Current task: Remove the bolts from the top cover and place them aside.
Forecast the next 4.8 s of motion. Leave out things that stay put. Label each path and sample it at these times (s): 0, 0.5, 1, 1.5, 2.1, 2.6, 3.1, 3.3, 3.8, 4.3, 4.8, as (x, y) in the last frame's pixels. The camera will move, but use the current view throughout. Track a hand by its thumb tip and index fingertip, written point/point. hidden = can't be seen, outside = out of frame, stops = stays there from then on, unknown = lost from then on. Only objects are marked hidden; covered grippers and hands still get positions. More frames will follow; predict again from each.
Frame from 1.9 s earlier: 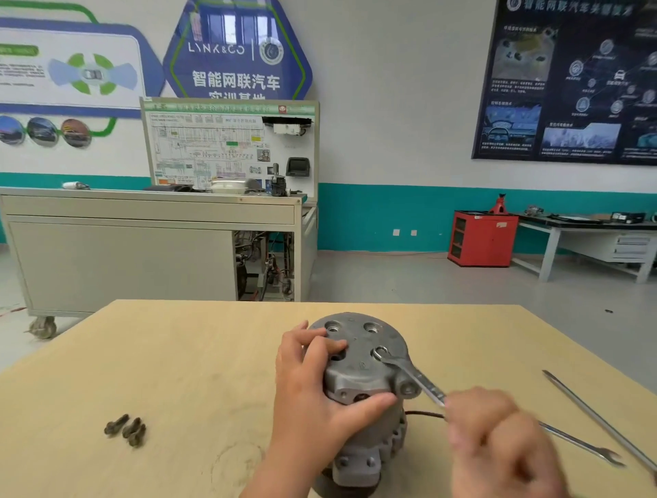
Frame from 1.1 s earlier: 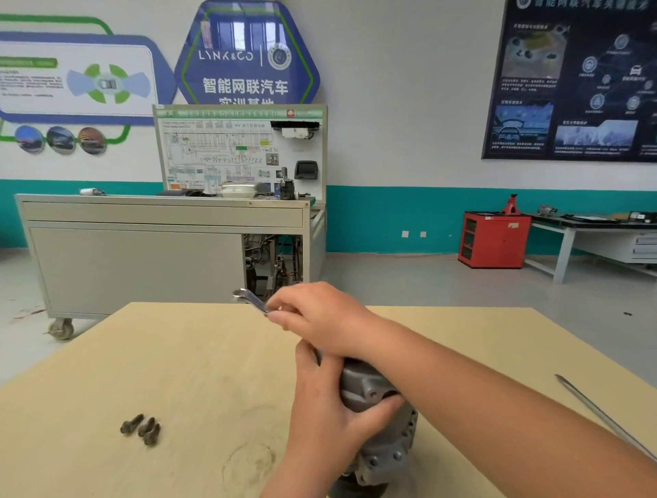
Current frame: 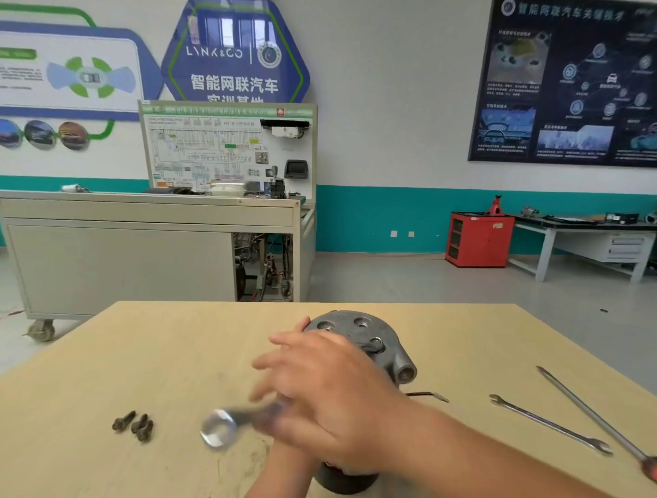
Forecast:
offset ring wrench: (298, 395) (390, 302) (331, 435) (364, 300) (491, 352) (284, 323) (427, 307) (368, 296) (475, 411) (353, 296) (473, 414)
left hand: (210, 438)/(188, 443) (382, 393)/(335, 334) (188, 482)/(251, 353) (387, 394)/(341, 334) (388, 396)/(342, 335) (385, 392)/(339, 324) (393, 395)/(347, 333) (392, 393)/(345, 331) stops
right hand: (251, 411)/(252, 395) (380, 280)/(382, 285) (301, 442)/(269, 404) (339, 277)/(342, 285) (512, 317)/(484, 333) (273, 321)/(258, 319) (424, 285)/(420, 283) (346, 278)/(343, 289) (436, 406)/(433, 417) (331, 278)/(333, 286) (425, 397)/(417, 414)

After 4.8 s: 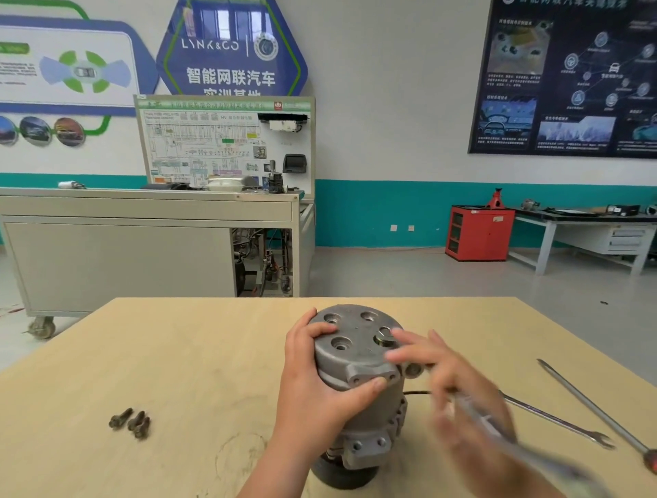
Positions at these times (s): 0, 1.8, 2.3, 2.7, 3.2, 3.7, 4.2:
offset ring wrench: (472, 411) (520, 297) (482, 369) (457, 416) stops
short dark hex bolt: (384, 337) (386, 328) (386, 328) (386, 328) (380, 316) (169, 415) (152, 429)
left hand: (386, 389)/(340, 327) (377, 373)/(342, 298) unknown
right hand: (423, 393)/(415, 410) (519, 280)/(487, 291) unknown

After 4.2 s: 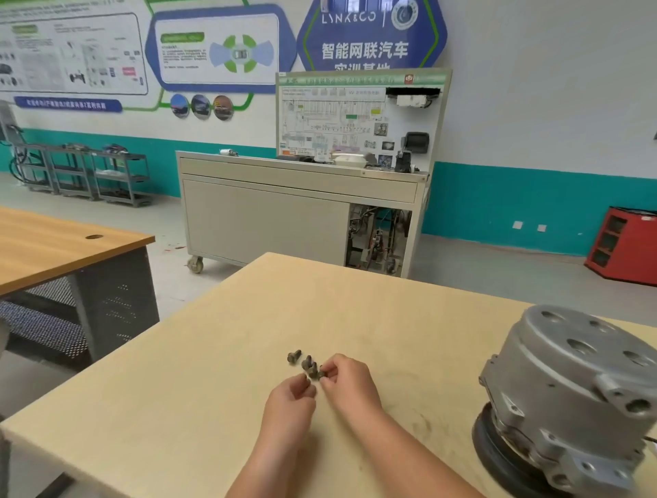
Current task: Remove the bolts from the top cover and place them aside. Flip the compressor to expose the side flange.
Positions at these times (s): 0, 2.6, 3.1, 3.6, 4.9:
grey metal compressor with pulley: (570, 406) hidden hidden hidden (613, 467)
offset ring wrench: (652, 449) (652, 449) (652, 449) hidden outside

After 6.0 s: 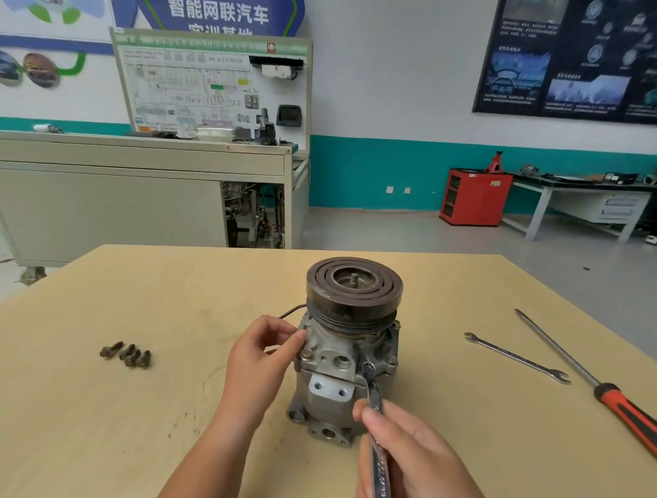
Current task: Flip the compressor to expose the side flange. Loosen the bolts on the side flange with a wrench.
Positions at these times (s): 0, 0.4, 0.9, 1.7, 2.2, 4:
offset ring wrench: (378, 442) (402, 447) (488, 420) (455, 434) (473, 433) (425, 431)
left hand: (303, 334)/(297, 338) (299, 333)/(297, 337) (313, 352)/(310, 345) (308, 355)/(322, 345) (308, 351)/(322, 350) (366, 397)/(381, 380)
right hand: (360, 461)/(328, 430) (379, 420)/(339, 408) (412, 386)/(380, 392) (433, 408)/(423, 424) (449, 397)/(409, 405) (406, 393)/(378, 370)

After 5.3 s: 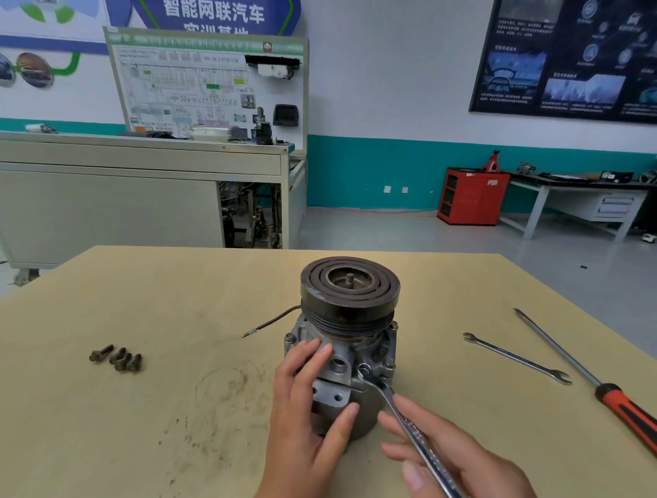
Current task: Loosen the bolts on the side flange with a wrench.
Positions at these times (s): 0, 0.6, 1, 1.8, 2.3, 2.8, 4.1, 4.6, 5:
offset ring wrench: (423, 447) (414, 448) (477, 371) (458, 442) (425, 438) (435, 329) (474, 355) (493, 357) (484, 441)
left hand: (355, 401)/(331, 338) (351, 398)/(365, 363) (355, 399)/(373, 367) (357, 402)/(360, 355) (357, 401)/(362, 354) (352, 399)/(377, 368) (307, 357)/(303, 359) (299, 341)/(299, 341) (289, 335)/(295, 339)
right hand: (380, 485)/(370, 423) outside/(340, 478) (420, 367)/(411, 350) (418, 434)/(405, 414) outside/(382, 408) (423, 328)/(409, 326) (438, 338)/(434, 344) (494, 350)/(461, 348) (454, 443)/(417, 411)

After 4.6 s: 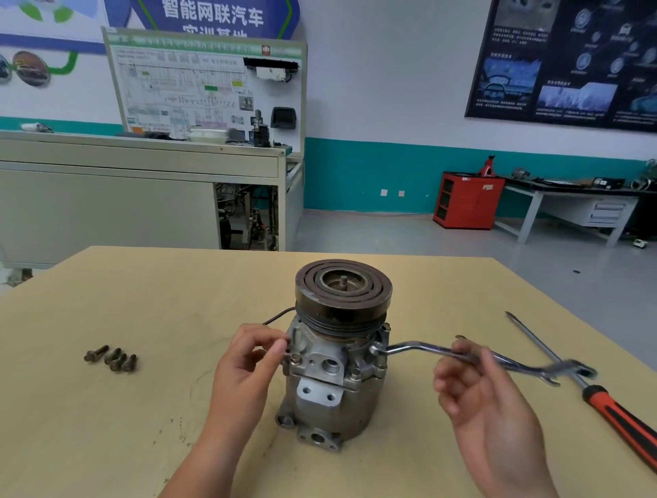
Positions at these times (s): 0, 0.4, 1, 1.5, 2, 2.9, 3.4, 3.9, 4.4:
offset ring wrench: (480, 358) (470, 439) (463, 369) (434, 364) (475, 429) (476, 384) (459, 357) (443, 326) (460, 437)
left hand: (293, 342)/(293, 342) (284, 336)/(289, 340) (283, 336)/(290, 341) (283, 335)/(294, 338) (287, 334)/(291, 341) (297, 310)/(299, 309) (306, 310)/(322, 306) (310, 307)/(328, 306) (294, 305)/(312, 308)
right hand: (481, 351)/(450, 350) (441, 441)/(407, 411) (449, 357)/(423, 369) (435, 361)/(429, 360) (439, 402)/(414, 395) (462, 369)/(447, 375) (445, 345)/(429, 356) (438, 315)/(434, 318) outside/(416, 423)

